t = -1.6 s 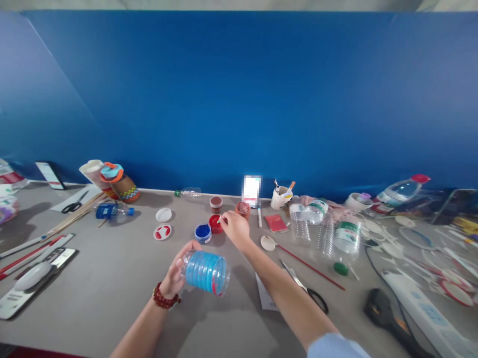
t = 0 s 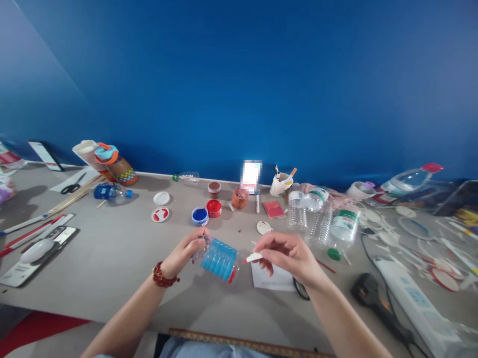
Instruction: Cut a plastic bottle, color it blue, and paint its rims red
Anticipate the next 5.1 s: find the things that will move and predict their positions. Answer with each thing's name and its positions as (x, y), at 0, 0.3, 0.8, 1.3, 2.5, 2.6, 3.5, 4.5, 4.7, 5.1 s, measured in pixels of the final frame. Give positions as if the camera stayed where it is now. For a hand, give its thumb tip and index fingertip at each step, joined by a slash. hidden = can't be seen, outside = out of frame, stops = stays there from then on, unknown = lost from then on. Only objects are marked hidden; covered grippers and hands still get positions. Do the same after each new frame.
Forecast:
cut plastic bottle colored blue: (219, 259) (221, 263) (224, 264) (224, 264) (224, 261) (224, 261) (225, 261) (225, 251) stops
small white and green paintbrush: (253, 258) (254, 270) (250, 270) (250, 269) (250, 265) (249, 262) (254, 250) (252, 245) stops
left hand: (206, 239)/(207, 245) (212, 239)/(210, 247) (216, 238)/(213, 246) (216, 238)/(212, 246) (215, 236)/(212, 244) (215, 236)/(211, 244) (213, 237)/(211, 243) (215, 233)/(213, 237) stops
right hand: (262, 251)/(257, 254) (266, 261)/(256, 263) (261, 266)/(253, 265) (260, 263)/(254, 260) (258, 259)/(255, 255) (257, 258)/(254, 253) (258, 249)/(258, 245) (258, 243)/(256, 235) stops

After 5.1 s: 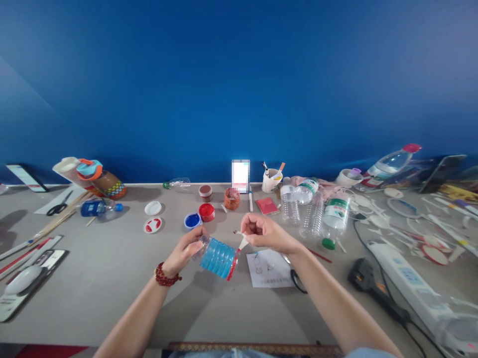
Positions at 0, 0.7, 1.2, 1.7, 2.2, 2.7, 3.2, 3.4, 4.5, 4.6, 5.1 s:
cut plastic bottle colored blue: (217, 257) (217, 258) (215, 257) (216, 240) stops
small white and green paintbrush: (243, 243) (242, 247) (245, 239) (255, 235) (242, 242) (241, 244) (241, 247) (243, 246) (240, 248) (243, 254) (243, 255)
left hand: (204, 240)/(205, 244) (202, 242)/(205, 243) (201, 241)/(204, 242) (199, 233)/(201, 237) stops
right hand: (250, 243)/(246, 236) (249, 245)/(245, 236) (249, 238)/(247, 230) (264, 238)/(259, 239) (249, 250)/(242, 251) (248, 252)/(241, 254) (247, 255)/(240, 257) (248, 256)/(242, 258) (247, 258)/(240, 259) (249, 261)/(243, 263) (250, 263)/(243, 264)

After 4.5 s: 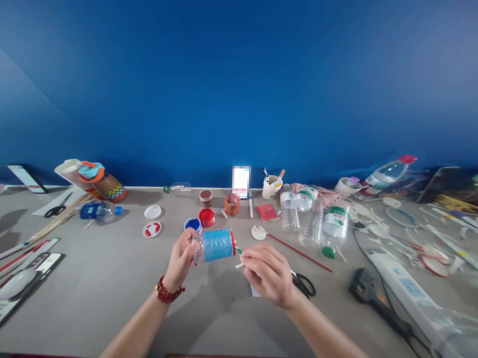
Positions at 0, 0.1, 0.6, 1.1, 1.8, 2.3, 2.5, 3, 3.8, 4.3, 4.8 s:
small white and green paintbrush: (242, 255) (244, 261) (245, 263) (246, 258) (244, 249) (243, 250) (245, 252) (246, 257) (246, 261) (245, 262) (267, 247)
left hand: (198, 239)/(198, 245) (198, 239)/(198, 245) (198, 240)/(198, 245) (199, 240)/(199, 246) (199, 242)/(199, 246) (199, 242)/(199, 245) (199, 242)/(198, 246) (199, 240)/(199, 246) (198, 240)/(198, 246) (198, 239)/(198, 245) (201, 246)/(206, 233)
right hand: (249, 265)/(242, 266) (251, 268)/(244, 270) (251, 270)/(245, 272) (252, 270)/(247, 270) (250, 258)/(245, 263) (249, 256)/(244, 263) (252, 260)/(245, 266) (251, 267)/(246, 270) (252, 272)/(245, 274) (251, 273)/(246, 276) (271, 251)/(270, 252)

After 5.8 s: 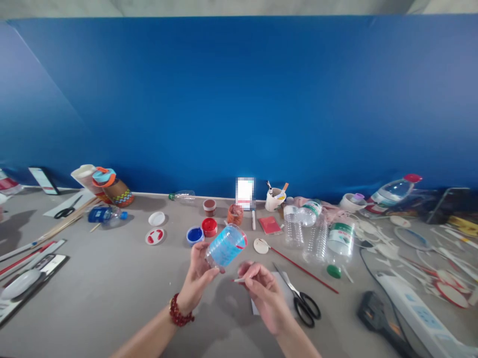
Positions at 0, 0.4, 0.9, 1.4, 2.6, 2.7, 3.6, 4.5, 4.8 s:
cut plastic bottle colored blue: (225, 247) (221, 243) (218, 241) (219, 242) (225, 250) (224, 250) (187, 237) stops
small white and green paintbrush: (240, 280) (233, 287) (228, 291) (229, 291) (243, 292) (245, 293) (216, 224) (214, 225) (211, 226)
left hand: (217, 266)/(208, 245) (218, 264)/(202, 246) (217, 262)/(198, 245) (202, 261)/(198, 247) (218, 273)/(213, 251) (219, 273)/(214, 251) (187, 260)/(177, 247) stops
right hand: (248, 278)/(250, 282) (242, 284)/(245, 288) (239, 288)/(240, 290) (239, 286)/(240, 289) (252, 286)/(251, 290) (256, 287)/(254, 290) (218, 225)/(215, 228) stops

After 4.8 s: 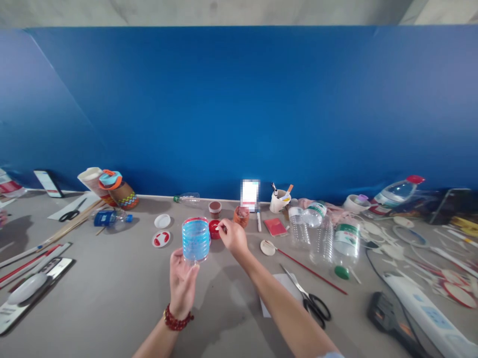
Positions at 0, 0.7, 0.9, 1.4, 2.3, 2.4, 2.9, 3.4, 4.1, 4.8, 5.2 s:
cut plastic bottle colored blue: (196, 240) (202, 243) (213, 248) (226, 257) stops
small white and green paintbrush: (218, 228) (232, 228) (249, 236) (262, 260) (255, 255) (258, 256) (258, 255) (259, 257) (250, 255) (258, 256) (252, 259)
left hand: (195, 263)/(186, 251) (200, 263)/(193, 253) (210, 269)/(203, 258) (222, 282)/(214, 263) (222, 287)/(216, 268) stops
right hand: (222, 228)/(219, 230) (234, 226)/(235, 230) (253, 233)/(253, 236) (271, 263)/(266, 261) (258, 258)/(258, 255) (259, 259)/(260, 256) (259, 258)/(259, 256) (259, 260)/(259, 258) (253, 259)/(252, 257) (259, 259)/(258, 257) (254, 261)/(252, 263)

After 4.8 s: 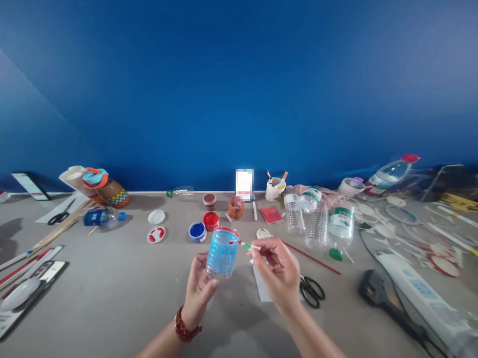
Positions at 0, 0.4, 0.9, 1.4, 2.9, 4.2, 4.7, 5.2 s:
small white and green paintbrush: (252, 247) (246, 250) (246, 250) (245, 250) (238, 249) (237, 244) (237, 243) (242, 241)
left hand: (215, 280)/(211, 262) (214, 279)/(209, 261) (215, 278)/(211, 261) (215, 279)/(210, 261) (213, 280)/(209, 261) (209, 277)/(210, 258) (208, 276)/(210, 258) (204, 273)/(207, 254)
right hand: (253, 250)/(251, 248) (248, 252)/(246, 254) (248, 252)/(247, 255) (248, 252)/(247, 255) (243, 253)/(241, 254) (243, 247)/(241, 248) (242, 246)/(241, 247) (246, 244)/(245, 244)

